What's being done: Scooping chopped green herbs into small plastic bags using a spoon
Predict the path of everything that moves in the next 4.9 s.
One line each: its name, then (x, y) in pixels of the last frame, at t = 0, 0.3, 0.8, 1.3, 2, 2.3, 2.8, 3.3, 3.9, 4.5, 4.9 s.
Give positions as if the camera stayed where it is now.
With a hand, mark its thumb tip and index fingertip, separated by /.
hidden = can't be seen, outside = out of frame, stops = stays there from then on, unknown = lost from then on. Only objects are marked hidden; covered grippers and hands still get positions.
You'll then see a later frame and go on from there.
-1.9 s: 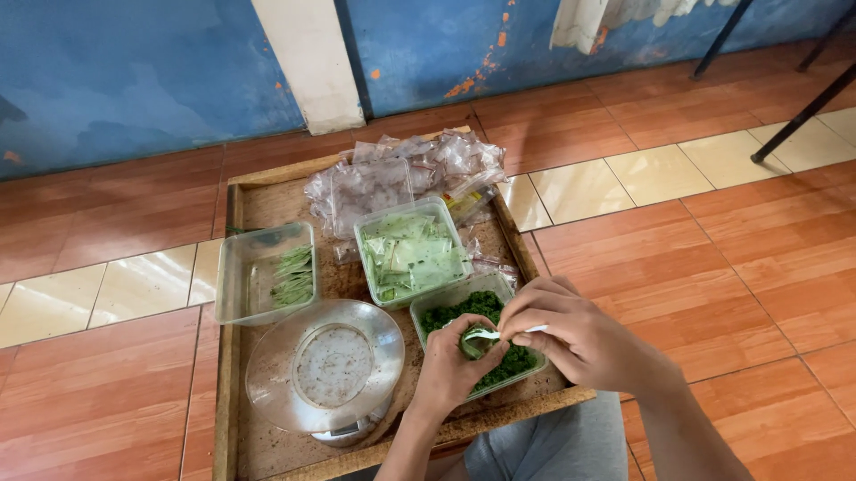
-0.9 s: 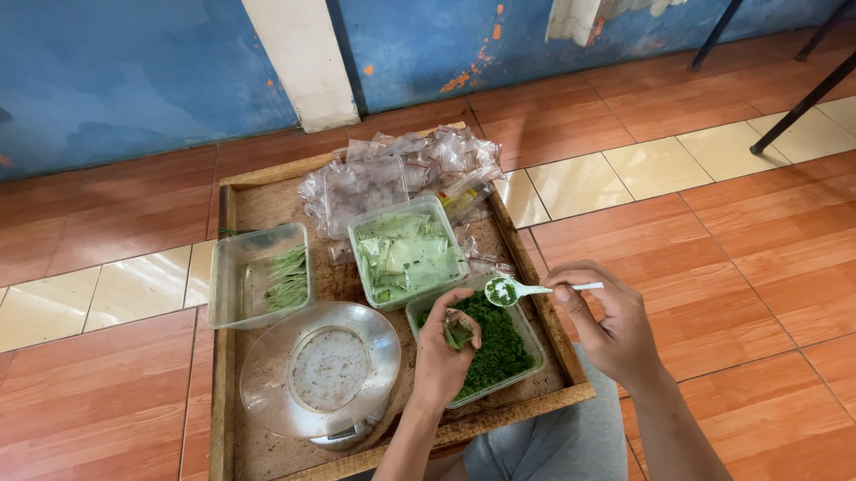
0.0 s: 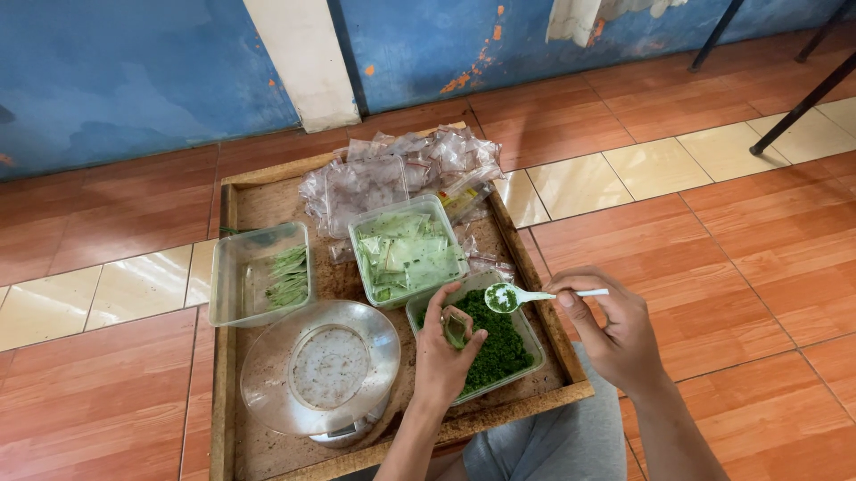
white plastic spoon: (540, 295) (540, 296) (539, 296) (526, 330) (526, 328) (544, 301) (494, 344) (488, 353) (492, 353) (559, 299) (519, 343)
small clear plastic bag: (456, 330) (459, 334) (446, 342) (449, 337) (449, 339) (468, 338) (473, 339) (476, 349) (479, 348) (458, 356) (437, 340)
left hand: (482, 329)/(459, 284) (500, 335)/(462, 287) (464, 317)/(462, 308) (482, 332)/(470, 316) (480, 334)/(456, 296) (496, 343)/(467, 287) (507, 351)/(479, 288) (518, 368)/(506, 308) (520, 377)/(505, 297) (458, 350)/(450, 277) (448, 340)/(424, 269)
right hand: (564, 295)/(552, 293) (564, 296)/(551, 294) (558, 295)/(548, 290) (538, 319)/(534, 322) (547, 313)/(542, 314) (576, 288)/(570, 285) (508, 344)/(493, 345) (507, 348)/(488, 359) (504, 349)/(493, 358) (583, 296)/(575, 293) (532, 334)/(528, 338)

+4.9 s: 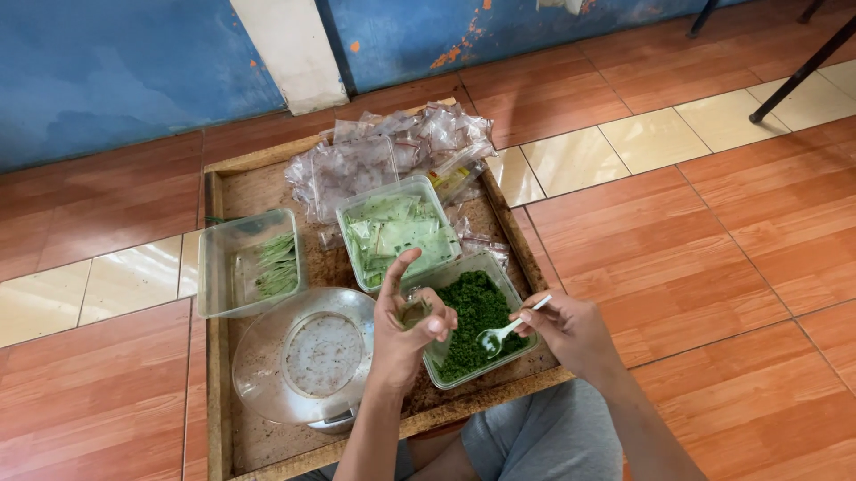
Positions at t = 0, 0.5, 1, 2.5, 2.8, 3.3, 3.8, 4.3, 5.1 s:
white plastic spoon: (512, 325) (510, 327) (527, 311) (539, 298) (531, 306) (525, 288) (475, 308) (459, 325) (496, 313)
small clear plastic bag: (428, 325) (427, 318) (431, 320) (434, 317) (432, 316) (464, 323) (469, 325) (458, 319) (461, 325)
left hand: (438, 325)/(413, 253) (472, 330)/(410, 252) (475, 345)/(409, 254) (484, 328)/(407, 254) (478, 317)/(410, 251) (503, 335)/(441, 257) (500, 332)/(455, 266) (483, 330)/(446, 268) (492, 331)/(443, 273)
right hand: (526, 316)/(521, 320) (527, 316)/(519, 317) (551, 298)/(546, 297) (561, 286)/(559, 282) (553, 290)/(549, 289) (554, 270)/(547, 269) (467, 313)/(462, 303) (452, 332)/(453, 326) (510, 302)/(513, 298)

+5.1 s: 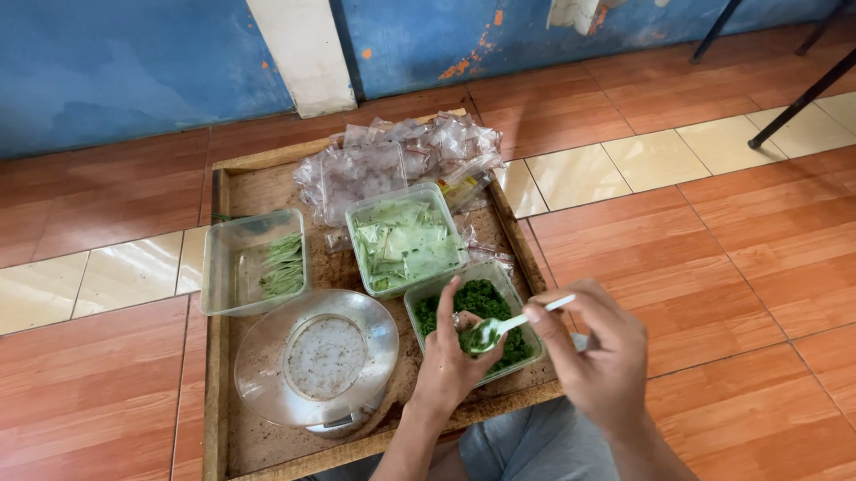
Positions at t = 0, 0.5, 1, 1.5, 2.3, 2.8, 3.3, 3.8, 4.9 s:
white plastic spoon: (514, 322) (541, 291) (508, 310) (507, 322) (494, 302) (484, 307) (493, 301) (553, 284) (501, 373)
small clear plastic bag: (469, 334) (459, 328) (443, 333) (444, 324) (467, 324) (468, 327) (468, 326) (452, 321) (502, 295)
left hand: (500, 341)/(454, 281) (489, 323)/(435, 265) (465, 316)/(399, 259) (476, 316)/(415, 259) (497, 329)/(445, 263) (499, 334)/(449, 273) (501, 330)/(448, 269) (483, 317)/(420, 256) (451, 290)/(428, 251)
right hand: (529, 312)/(530, 308) (568, 281)/(570, 296) (523, 300)/(519, 298) (518, 305)/(515, 305) (503, 289)/(499, 289) (476, 308)/(478, 301) (502, 286)/(498, 283) (570, 281)/(568, 282) (511, 315)/(508, 311)

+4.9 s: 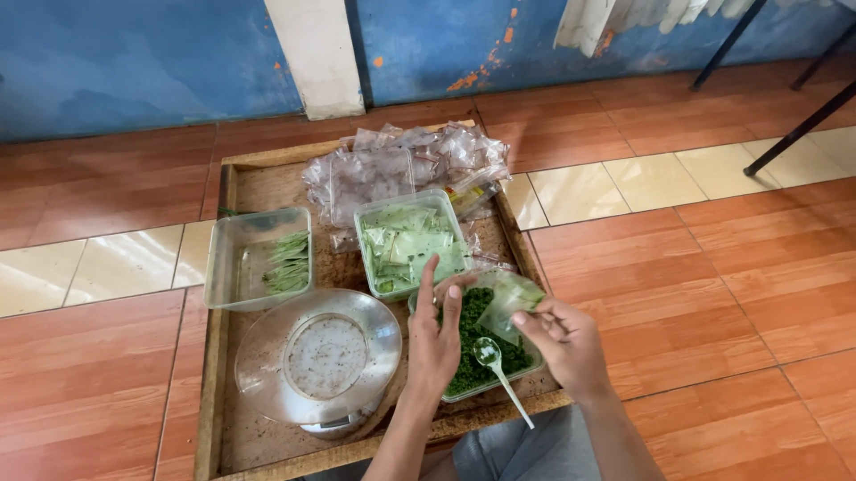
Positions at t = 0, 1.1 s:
left hand: (459, 294)/(437, 254) (477, 345)/(458, 306)
right hand: (516, 322)/(512, 318) (514, 315)/(513, 297)

